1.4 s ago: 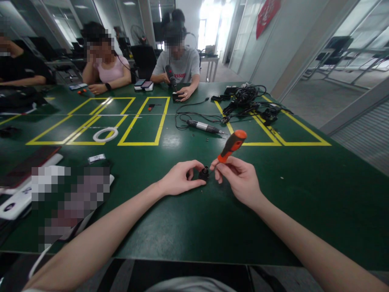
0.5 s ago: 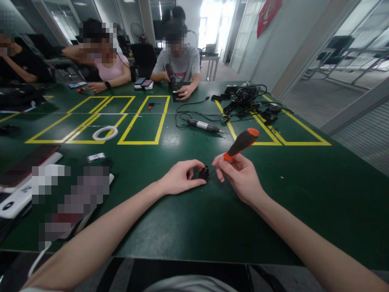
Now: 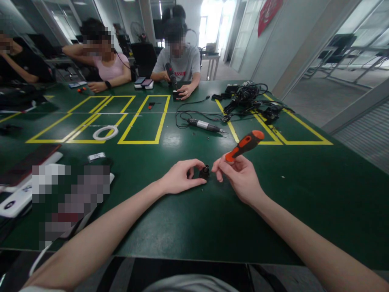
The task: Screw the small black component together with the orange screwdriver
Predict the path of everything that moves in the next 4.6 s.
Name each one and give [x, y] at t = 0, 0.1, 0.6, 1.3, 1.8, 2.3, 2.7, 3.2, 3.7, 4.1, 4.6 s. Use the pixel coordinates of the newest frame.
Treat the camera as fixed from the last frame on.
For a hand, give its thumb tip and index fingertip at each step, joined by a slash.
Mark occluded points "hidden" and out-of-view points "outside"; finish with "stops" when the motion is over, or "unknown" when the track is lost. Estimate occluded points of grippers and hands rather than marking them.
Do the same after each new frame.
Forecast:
orange and black screwdriver: [239, 149] [235, 150] [233, 152] [232, 153] [233, 148] [231, 148] [236, 151] [226, 156] [230, 148] [227, 148] [228, 145]

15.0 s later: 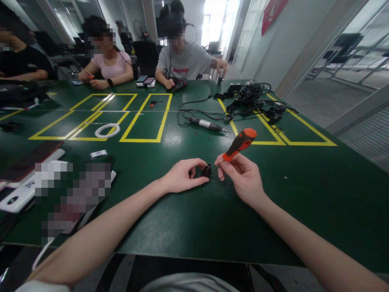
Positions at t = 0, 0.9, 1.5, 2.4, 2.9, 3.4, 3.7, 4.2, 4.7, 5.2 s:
orange and black screwdriver: [235, 147] [237, 144] [238, 147] [235, 152] [236, 145] [228, 151] [230, 149] [223, 150] [209, 145] [208, 148]
left hand: [209, 181]/[207, 170] [209, 181]/[207, 170] [209, 181]/[207, 170] [208, 180]/[208, 170] [210, 181]/[209, 168] [206, 179]/[217, 169] [209, 163]/[211, 132] [236, 150]/[243, 147] [214, 143]/[226, 141] [213, 141]/[230, 137]
right hand: [220, 161]/[219, 165] [220, 160]/[214, 162] [221, 161]/[219, 165] [218, 164]/[218, 168] [220, 162]/[217, 164] [216, 163]/[213, 169] [219, 161]/[213, 169] [210, 176]/[205, 162] [207, 180]/[201, 165] [205, 180]/[202, 171]

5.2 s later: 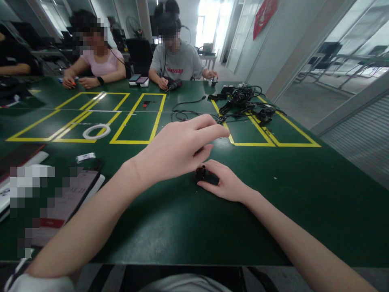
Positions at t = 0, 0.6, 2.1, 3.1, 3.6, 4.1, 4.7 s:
left hand: [206, 144]/[223, 140] [207, 149]/[224, 144] [208, 147]/[235, 129] [212, 150]/[231, 132] [218, 131]/[215, 138] [232, 122]/[211, 137] [230, 147]/[208, 147]
right hand: [199, 182]/[195, 173] [196, 181]/[197, 174] [194, 182]/[203, 180] stops

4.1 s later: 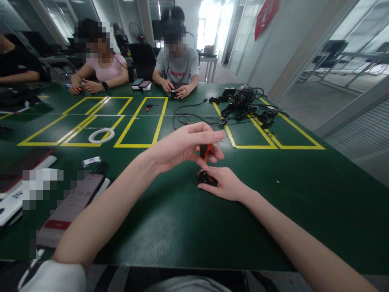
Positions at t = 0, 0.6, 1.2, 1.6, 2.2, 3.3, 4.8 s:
orange and black screwdriver: [205, 151] [206, 159] [206, 159] [203, 158] [205, 157] stops
left hand: [232, 130]/[212, 142] [230, 152]/[210, 152] [212, 147]/[218, 145] [210, 151]/[224, 148] [209, 152]/[237, 140] stops

